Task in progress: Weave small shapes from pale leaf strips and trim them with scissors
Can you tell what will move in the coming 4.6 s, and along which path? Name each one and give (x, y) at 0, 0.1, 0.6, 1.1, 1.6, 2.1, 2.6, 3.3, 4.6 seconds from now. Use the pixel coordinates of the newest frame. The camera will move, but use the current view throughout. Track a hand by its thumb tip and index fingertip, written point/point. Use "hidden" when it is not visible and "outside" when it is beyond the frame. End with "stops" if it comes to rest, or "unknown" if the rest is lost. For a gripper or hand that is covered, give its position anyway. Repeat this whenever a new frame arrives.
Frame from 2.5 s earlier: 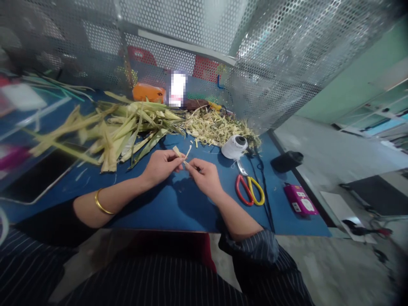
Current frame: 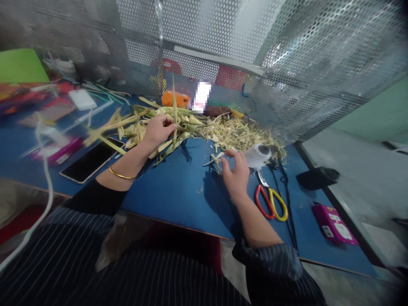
narrow pale leaf strip: (175, 117) (189, 124) (212, 171) (210, 161) (202, 157) (197, 153) (197, 149) (192, 153) (182, 187)
left hand: (177, 126)/(173, 127) (191, 135)/(185, 136) (209, 171)/(205, 170) (207, 167)/(201, 163) (202, 149)/(197, 154) (191, 137)/(188, 141) (209, 152)/(207, 159) (171, 138)/(167, 140) (173, 131)/(173, 130)
right hand: (225, 159)/(225, 153) (225, 158)/(224, 154) (209, 164)/(212, 169) (201, 170)/(207, 173) (206, 166)/(211, 178) (205, 166)/(206, 177) (204, 171)/(203, 179) (207, 171)/(202, 169) (198, 173)/(198, 171)

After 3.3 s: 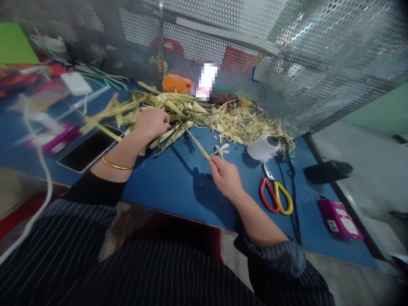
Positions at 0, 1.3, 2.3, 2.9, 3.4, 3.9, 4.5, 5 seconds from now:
narrow pale leaf strip: (196, 142) (188, 175) stops
long green-tipped leaf: hidden hidden (171, 142) (195, 113) (191, 125) (188, 121) (213, 159) (215, 142)
red and yellow scissors: (273, 189) (273, 189) (273, 189) (273, 189) (273, 189) (273, 189) (273, 189) (265, 182)
left hand: (172, 127)/(168, 128) (175, 119)/(175, 118) (172, 144)/(176, 144) (206, 144)/(204, 139) (211, 144)/(205, 151) (205, 137)/(199, 154) (226, 165)/(208, 166) (229, 148)/(215, 153)
right hand: (211, 162)/(205, 160) (201, 164)/(201, 162) (215, 154)/(219, 143) (237, 148)/(233, 156) (224, 152)/(222, 159) (222, 153)/(221, 153) (248, 171)/(242, 166) (275, 199)/(277, 188)

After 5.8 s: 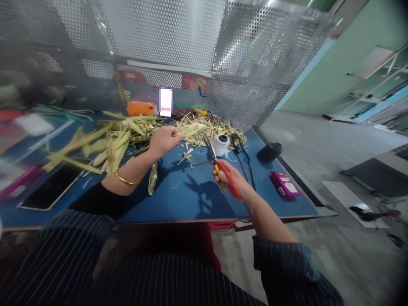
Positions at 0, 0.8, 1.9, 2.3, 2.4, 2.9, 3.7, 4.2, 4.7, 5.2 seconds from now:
long green-tipped leaf: (178, 133) (180, 131) (184, 137) (180, 123) (179, 127) (169, 149) (167, 154) (169, 143) (193, 128) (174, 139)
red and yellow scissors: (221, 167) (207, 150) (206, 151) (216, 162) (219, 171) (218, 178) (225, 182) stops
left hand: (184, 136)/(178, 142) (186, 133)/(183, 137) (186, 138)/(182, 145) (180, 123)/(180, 126) (178, 126)/(178, 127) (170, 148)/(170, 149) (156, 139)/(155, 143) unknown
right hand: (214, 173)/(213, 165) (199, 152)/(200, 149) (195, 150)/(201, 155) (209, 162)/(212, 159) (213, 170)/(218, 164) (211, 169)/(212, 164) (187, 150)/(189, 151) (197, 144)/(198, 146) (214, 138)/(214, 139) (202, 142)/(200, 140)

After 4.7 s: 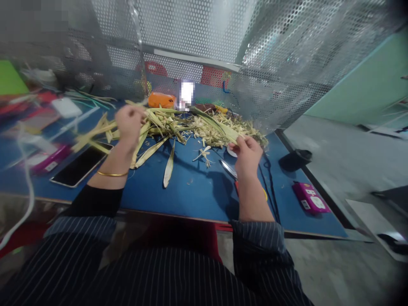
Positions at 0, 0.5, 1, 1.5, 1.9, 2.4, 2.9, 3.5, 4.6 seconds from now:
long green-tipped leaf: (215, 124) (195, 133) (183, 134) (149, 120) hidden hidden hidden hidden hidden
short pale leaf piece: hidden hidden hidden hidden hidden (223, 118) (227, 135) (220, 147) (219, 163)
left hand: (151, 116)/(152, 119) (182, 129)/(182, 135) (176, 125)/(175, 128) (146, 127)/(142, 127) (166, 124)/(169, 123) (214, 149)/(212, 122) (210, 152)/(213, 153) (213, 159)/(211, 162) (211, 169)/(209, 174)
right hand: (238, 136)/(238, 138) (224, 140)/(223, 138) (212, 145)/(210, 145) (226, 142)/(224, 137) (219, 134)/(216, 135) (235, 125)/(231, 120) (242, 135)/(235, 129) (234, 154)/(228, 148) (232, 168)/(225, 156)

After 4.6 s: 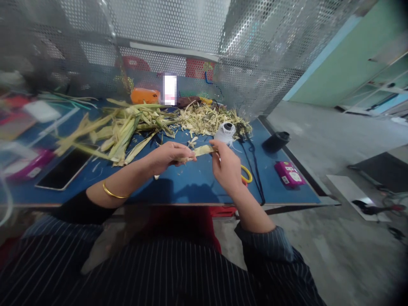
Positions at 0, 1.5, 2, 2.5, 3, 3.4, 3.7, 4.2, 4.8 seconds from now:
red and yellow scissors: (244, 174) (244, 174) (228, 168) (220, 175) (188, 174) (186, 164) (188, 168) (209, 176) (225, 175)
short pale leaf piece: (203, 150) (192, 147) (189, 142) (177, 138) (162, 133) (165, 141) (166, 141) (159, 133) (173, 131)
left hand: (194, 156)/(194, 161) (195, 144)/(194, 147) (188, 143)/(185, 141) (181, 136)/(179, 139) (169, 131)/(168, 133) (174, 136)/(173, 139) (175, 138)/(174, 140) (168, 127)/(164, 132) (194, 109)/(191, 107)
right hand: (215, 153)/(208, 143) (226, 157)/(227, 152) (238, 176)/(236, 166) (218, 189)/(217, 168) (183, 187)/(187, 167) (180, 168)/(184, 161) (180, 169)/(182, 164) (209, 181)/(207, 167) (224, 177)/(228, 167)

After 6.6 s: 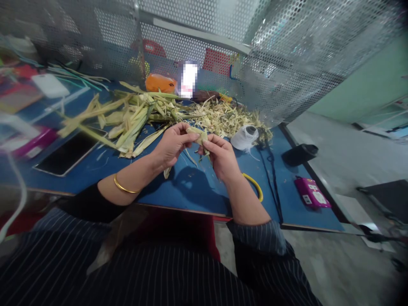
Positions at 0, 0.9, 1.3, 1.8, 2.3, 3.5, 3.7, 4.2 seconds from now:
short pale leaf piece: (200, 135) (199, 149) (197, 148) (200, 147) (198, 136) (204, 146) (207, 145) (199, 155)
left hand: (200, 136)/(191, 133) (196, 146)/(193, 144) (193, 145)/(194, 146) (200, 146)/(196, 150) (201, 139)/(199, 138) (209, 148)/(201, 149) (211, 152)/(202, 150) (213, 146)/(202, 151)
right hand: (204, 140)/(204, 145) (201, 147)/(204, 150) (200, 150)/(203, 150) (202, 147)/(203, 149) (227, 128)/(224, 129) (207, 138)/(214, 143) (213, 136)/(219, 138) (206, 139)/(211, 143)

